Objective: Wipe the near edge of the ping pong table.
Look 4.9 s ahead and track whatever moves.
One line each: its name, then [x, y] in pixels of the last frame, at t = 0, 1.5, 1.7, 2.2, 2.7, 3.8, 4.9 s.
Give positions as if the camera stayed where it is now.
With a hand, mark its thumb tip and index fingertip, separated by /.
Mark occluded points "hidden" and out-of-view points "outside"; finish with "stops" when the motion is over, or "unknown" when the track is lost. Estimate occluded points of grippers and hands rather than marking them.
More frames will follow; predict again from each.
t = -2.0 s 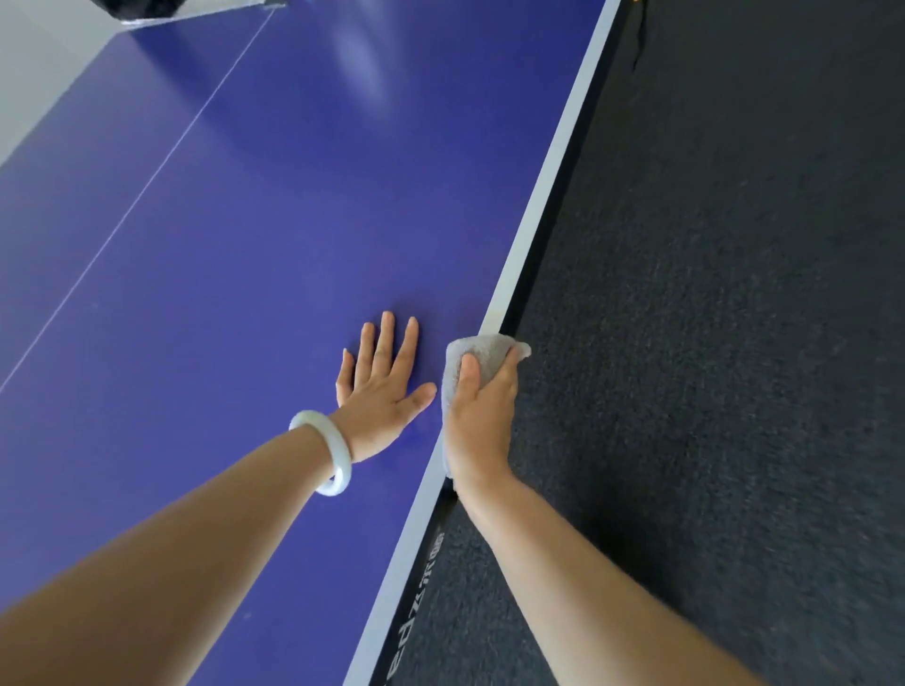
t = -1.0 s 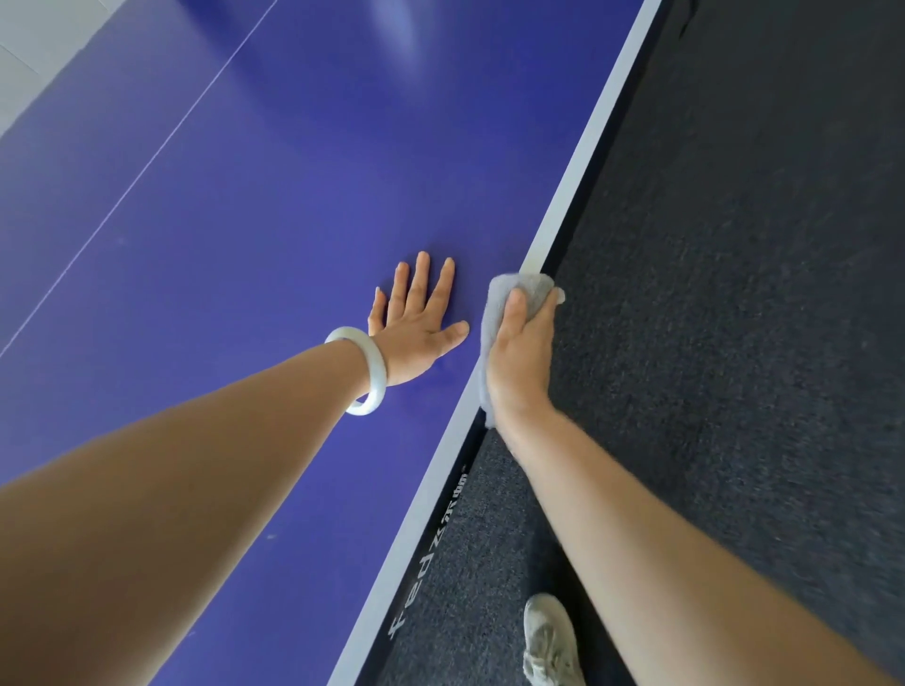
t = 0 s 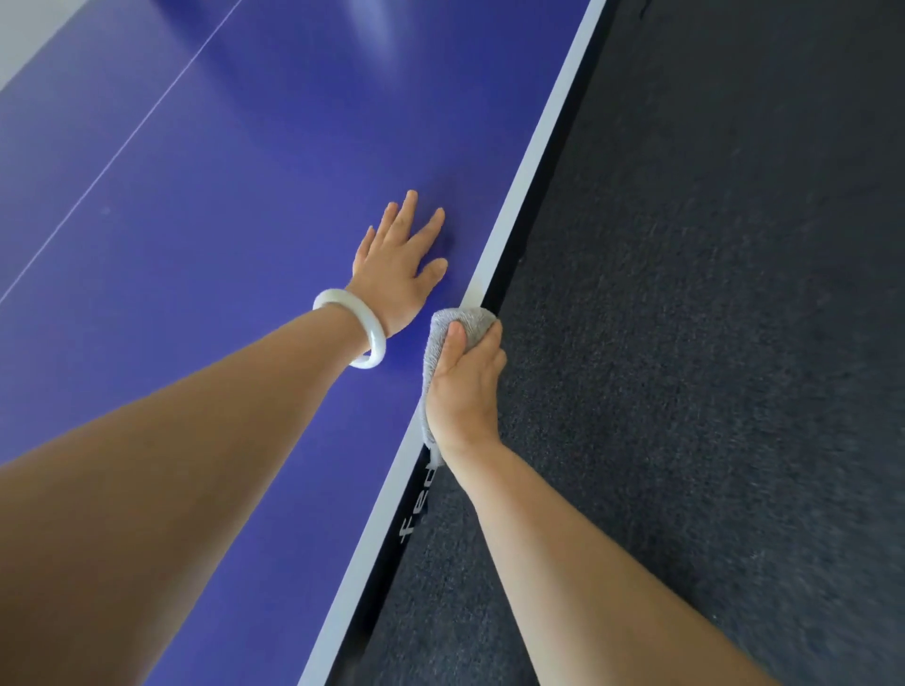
gray cleaning cloth: [445, 351] [437, 390] [424, 417] [422, 424] [419, 434] outside [341, 594]
left hand: [439, 256]/[436, 205] [393, 395]/[379, 337] [392, 394]/[378, 336] [364, 408]/[371, 352] [320, 579]/[312, 507] [327, 562]/[325, 492] [298, 567]/[305, 510]
right hand: [458, 321]/[498, 315] [447, 366]/[465, 370] [433, 397]/[455, 385] [434, 402]/[460, 397] [425, 420]/[461, 413] outside [309, 585]/[416, 526]

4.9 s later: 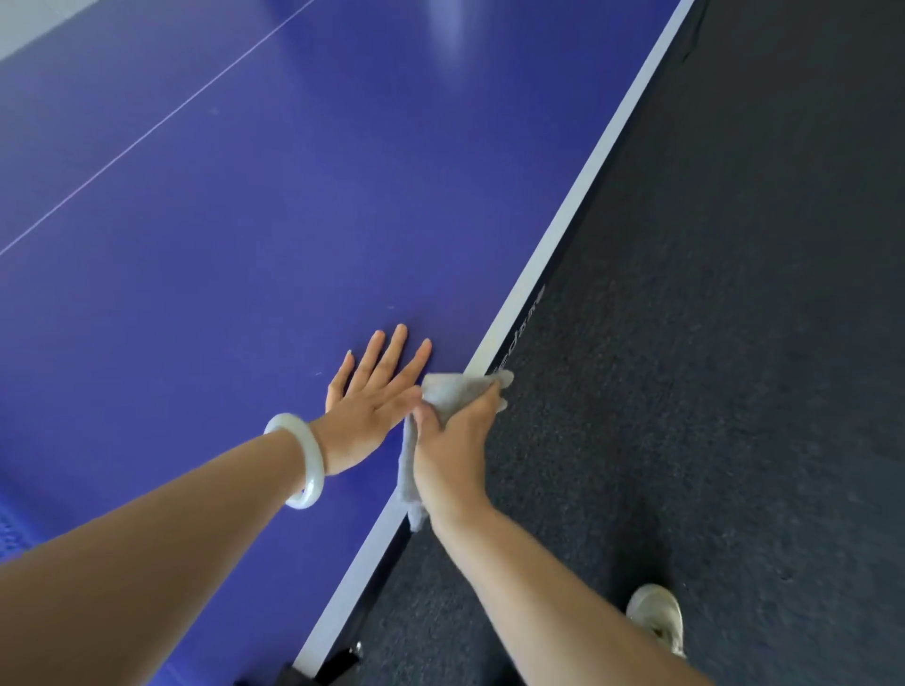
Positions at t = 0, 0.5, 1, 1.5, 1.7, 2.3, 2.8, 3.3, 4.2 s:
gray cleaning cloth: [438, 413] [536, 243] [568, 188] [573, 191] [547, 247] [581, 169] [620, 106] [664, 32] outside
left hand: [412, 380]/[422, 337] [482, 291]/[483, 252] [539, 210]/[522, 170] [517, 222]/[522, 170] [509, 228]/[527, 168] [528, 214]/[527, 159] [602, 95]/[605, 62] [650, 18]/outside [654, 18]/outside
right hand: [418, 397]/[503, 372] [525, 224]/[582, 222] [561, 170]/[613, 163] [576, 176]/[613, 158] [544, 235]/[580, 208] [587, 133]/[609, 157] [633, 70]/[639, 94] outside/[680, 20] outside

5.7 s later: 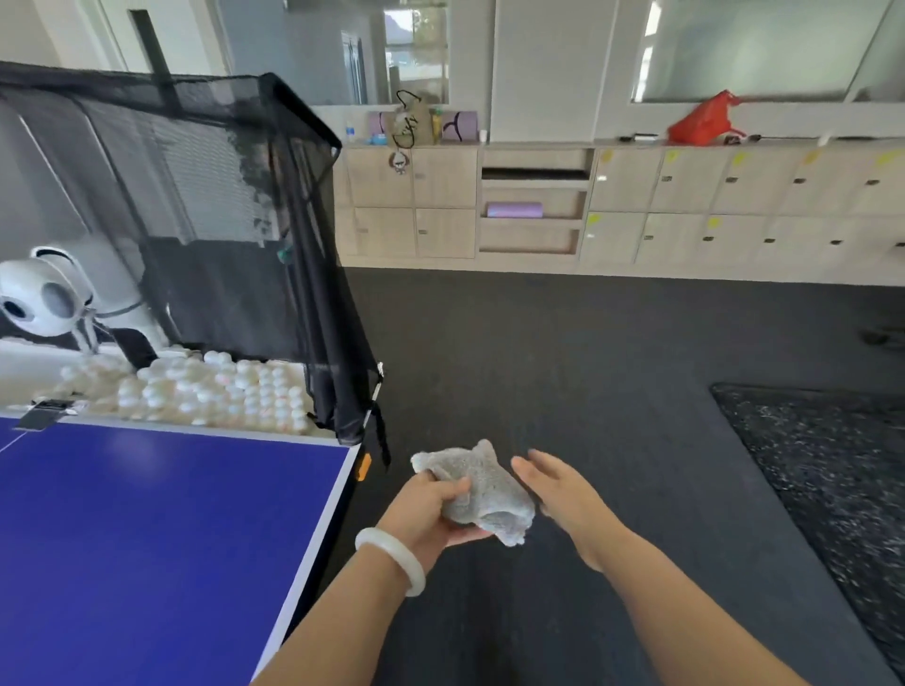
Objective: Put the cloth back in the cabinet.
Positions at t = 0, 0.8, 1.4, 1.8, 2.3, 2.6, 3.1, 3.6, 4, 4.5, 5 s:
gray cleaning cloth: [481, 491] [568, 322] [538, 252] [561, 196] [539, 174] [530, 148] [524, 149] [507, 143] [509, 131] [507, 127] [505, 146]
left hand: [474, 486]/[480, 468] [545, 294]/[554, 292] [539, 231]/[532, 212] [547, 198]/[545, 196] [528, 158]/[527, 151] [522, 135]/[520, 136] [520, 137]/[521, 143] [506, 135]/[503, 135] [502, 129]/[503, 123] [500, 122]/[500, 123] [498, 143]/[496, 138]
right hand: [510, 458]/[515, 451] [557, 286]/[557, 287] [553, 224]/[546, 226] [563, 177]/[561, 180] [550, 156]/[551, 162] [542, 135]/[538, 139] [536, 132]/[528, 141] [516, 140]/[519, 136] [516, 128]/[515, 124] [513, 124]/[513, 123] [511, 142]/[514, 139]

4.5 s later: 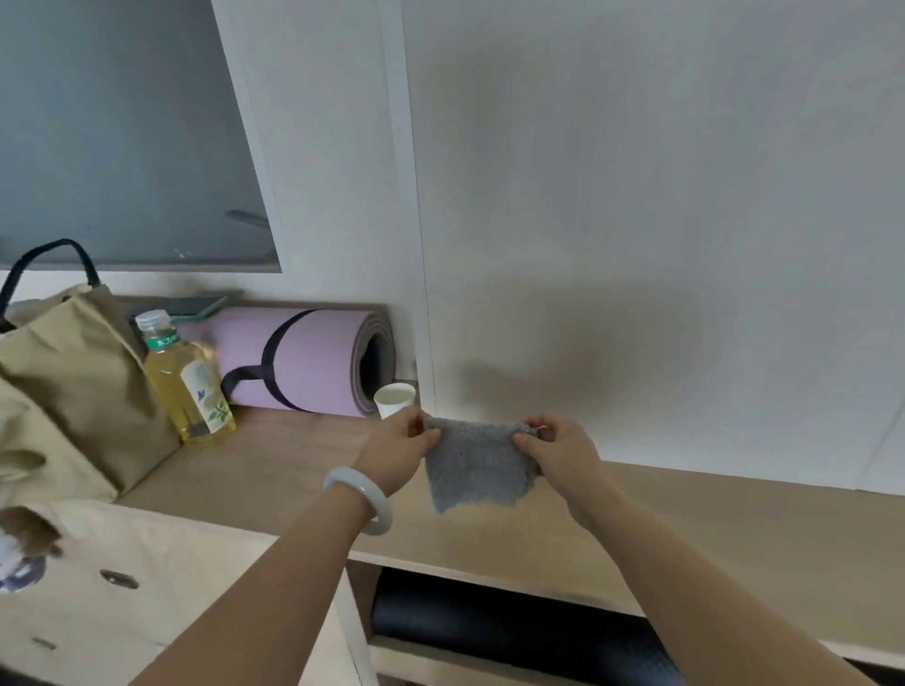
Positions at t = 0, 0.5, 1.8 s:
gray cleaning cloth: [478, 461] [480, 508] [470, 481]
left hand: [434, 431]/[435, 435] [446, 487]/[438, 450] [464, 471]/[462, 438]
right hand: [516, 437]/[516, 438] [515, 480]/[531, 460] [471, 475]/[481, 443]

